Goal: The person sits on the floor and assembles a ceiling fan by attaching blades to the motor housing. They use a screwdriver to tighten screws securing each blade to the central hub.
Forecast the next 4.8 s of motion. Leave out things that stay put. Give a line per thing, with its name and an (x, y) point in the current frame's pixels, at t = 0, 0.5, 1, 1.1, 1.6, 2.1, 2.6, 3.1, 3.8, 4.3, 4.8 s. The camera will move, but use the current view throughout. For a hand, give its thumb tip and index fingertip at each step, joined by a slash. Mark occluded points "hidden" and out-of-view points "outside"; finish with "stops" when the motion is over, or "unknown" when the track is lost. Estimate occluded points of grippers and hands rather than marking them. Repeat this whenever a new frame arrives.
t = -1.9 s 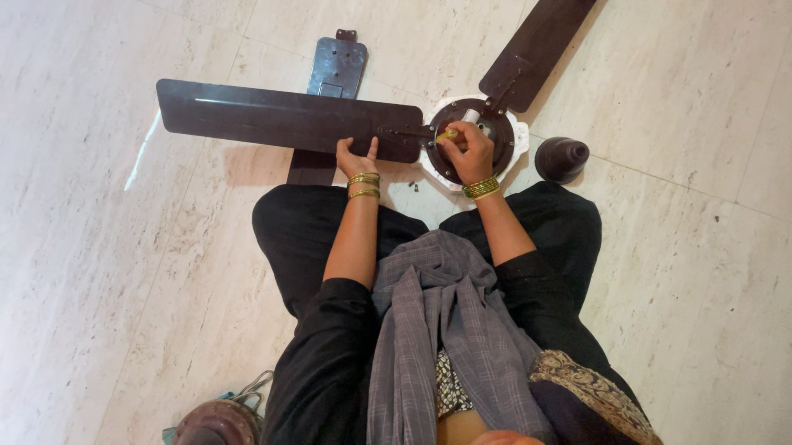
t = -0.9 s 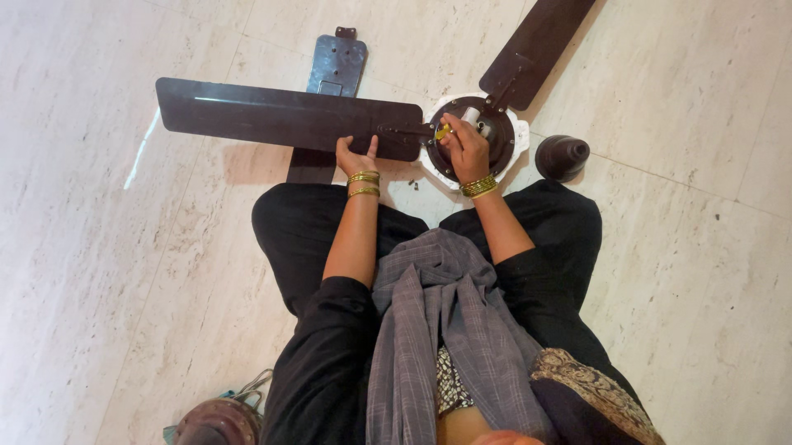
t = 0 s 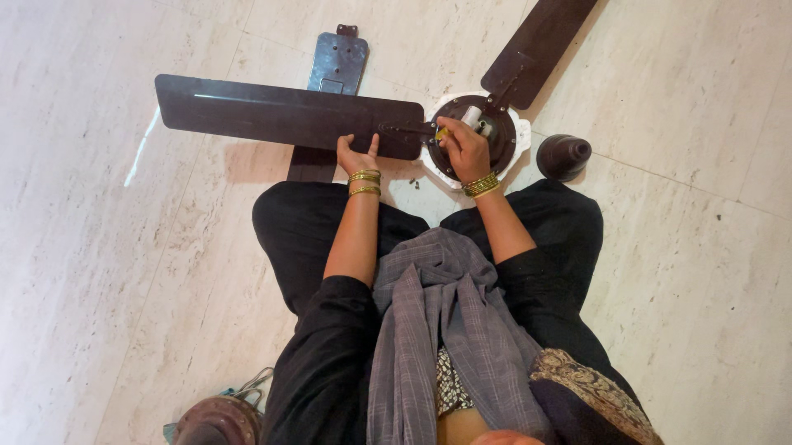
right hand: (445, 135)/(441, 119) (442, 137)/(451, 119) (454, 134)/(446, 118) (454, 133)/(447, 117) (449, 133)/(447, 116) (444, 135)/(450, 123) (443, 133)/(456, 125) (443, 136)/(453, 128) (439, 142)/(444, 133) (446, 138)/(441, 121) (437, 139)/(442, 129)

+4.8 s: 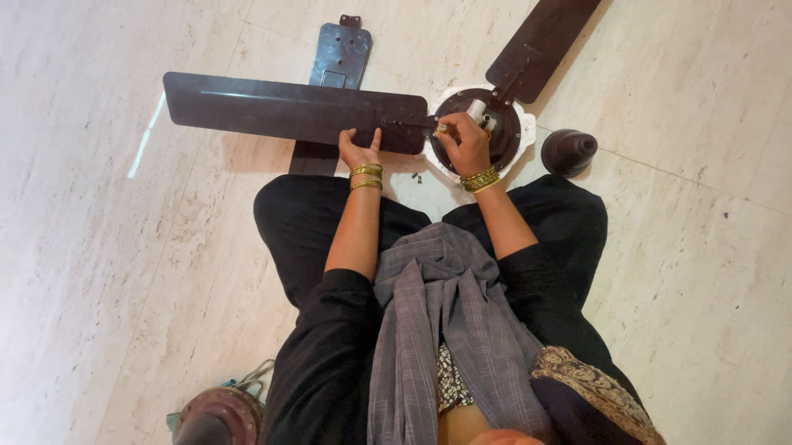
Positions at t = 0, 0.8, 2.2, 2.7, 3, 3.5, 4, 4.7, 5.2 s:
yellow screwdriver: (442, 127) (445, 128) (458, 129) (452, 127) (450, 128) (446, 128) stops
right hand: (439, 131)/(444, 121) (448, 129)/(447, 112) (447, 127)/(462, 124) (445, 129)/(456, 121) (447, 130)/(452, 117) (448, 130)/(450, 113) (450, 131)/(449, 114) (441, 132)/(436, 119) (433, 128)/(439, 119)

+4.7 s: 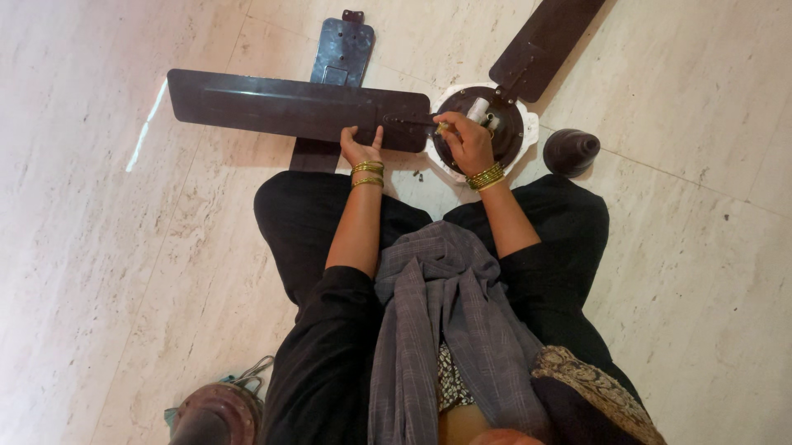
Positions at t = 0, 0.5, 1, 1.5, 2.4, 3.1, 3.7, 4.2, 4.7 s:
yellow screwdriver: (443, 127) (443, 122) (455, 121) (453, 120) (459, 117) (460, 114) (459, 116) (454, 116) (464, 118)
right hand: (444, 129)/(440, 116) (436, 124)/(443, 115) (451, 120)/(456, 106) (453, 121)/(453, 105) (459, 118)/(470, 107) (468, 116)/(473, 96) (466, 117)/(471, 97) (461, 117)/(464, 95) (461, 117)/(472, 107)

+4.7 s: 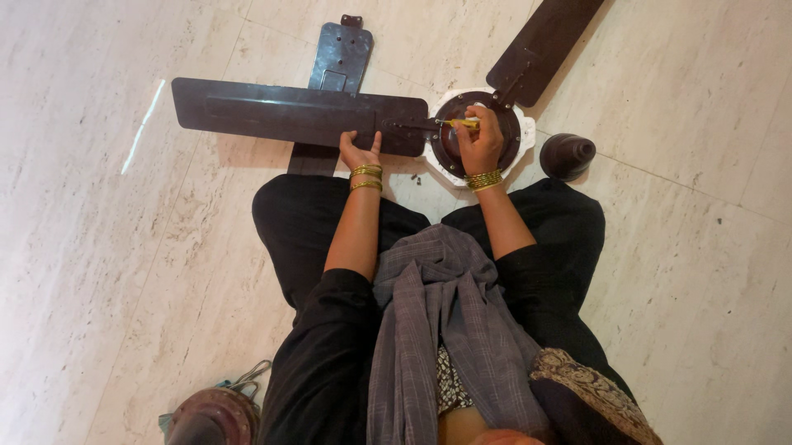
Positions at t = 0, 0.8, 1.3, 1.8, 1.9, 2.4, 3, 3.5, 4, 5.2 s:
right hand: (456, 122)/(468, 112) (462, 122)/(463, 110) (464, 120)/(466, 109) (465, 119)/(466, 109) (465, 120)/(466, 109) (461, 120)/(464, 106) (460, 121)/(460, 106) (458, 121)/(458, 106) (439, 129)/(451, 114) (454, 122)/(464, 106)

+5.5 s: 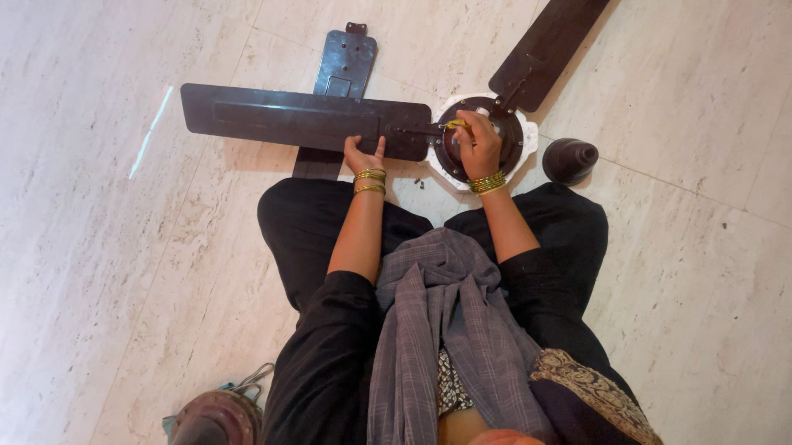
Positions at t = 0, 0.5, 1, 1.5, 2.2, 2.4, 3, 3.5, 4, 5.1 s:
yellow screwdriver: (454, 125) (435, 150) (435, 217) stops
right hand: (459, 126)/(460, 112) (457, 131)/(456, 123) (447, 132)/(445, 127) (441, 128)/(443, 127) (447, 128)/(444, 126) (446, 127)/(445, 126) (446, 127)/(445, 125) (446, 126)/(445, 127) (438, 124)/(446, 121) (439, 127)/(441, 122)

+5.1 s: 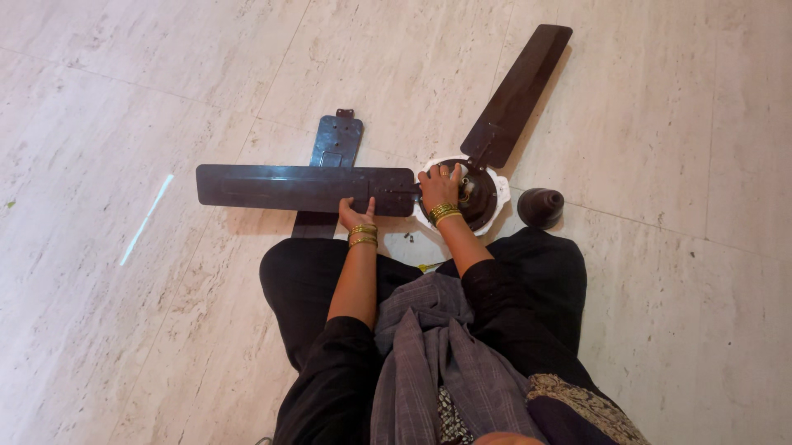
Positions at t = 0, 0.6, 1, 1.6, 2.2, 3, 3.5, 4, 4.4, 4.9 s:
yellow screwdriver: (426, 266) (426, 266) (426, 266) (417, 265) (412, 268) (417, 227) (490, 193) (490, 188) (492, 190) (490, 184)
right hand: (420, 185)/(422, 180) (420, 186)/(420, 182) (420, 183)/(423, 178) (419, 263)/(416, 258) (415, 264)/(413, 261) (418, 235)/(416, 212) (485, 196)/(514, 178) (486, 193)/(500, 172) (492, 192)/(510, 177) (492, 190)/(506, 174)

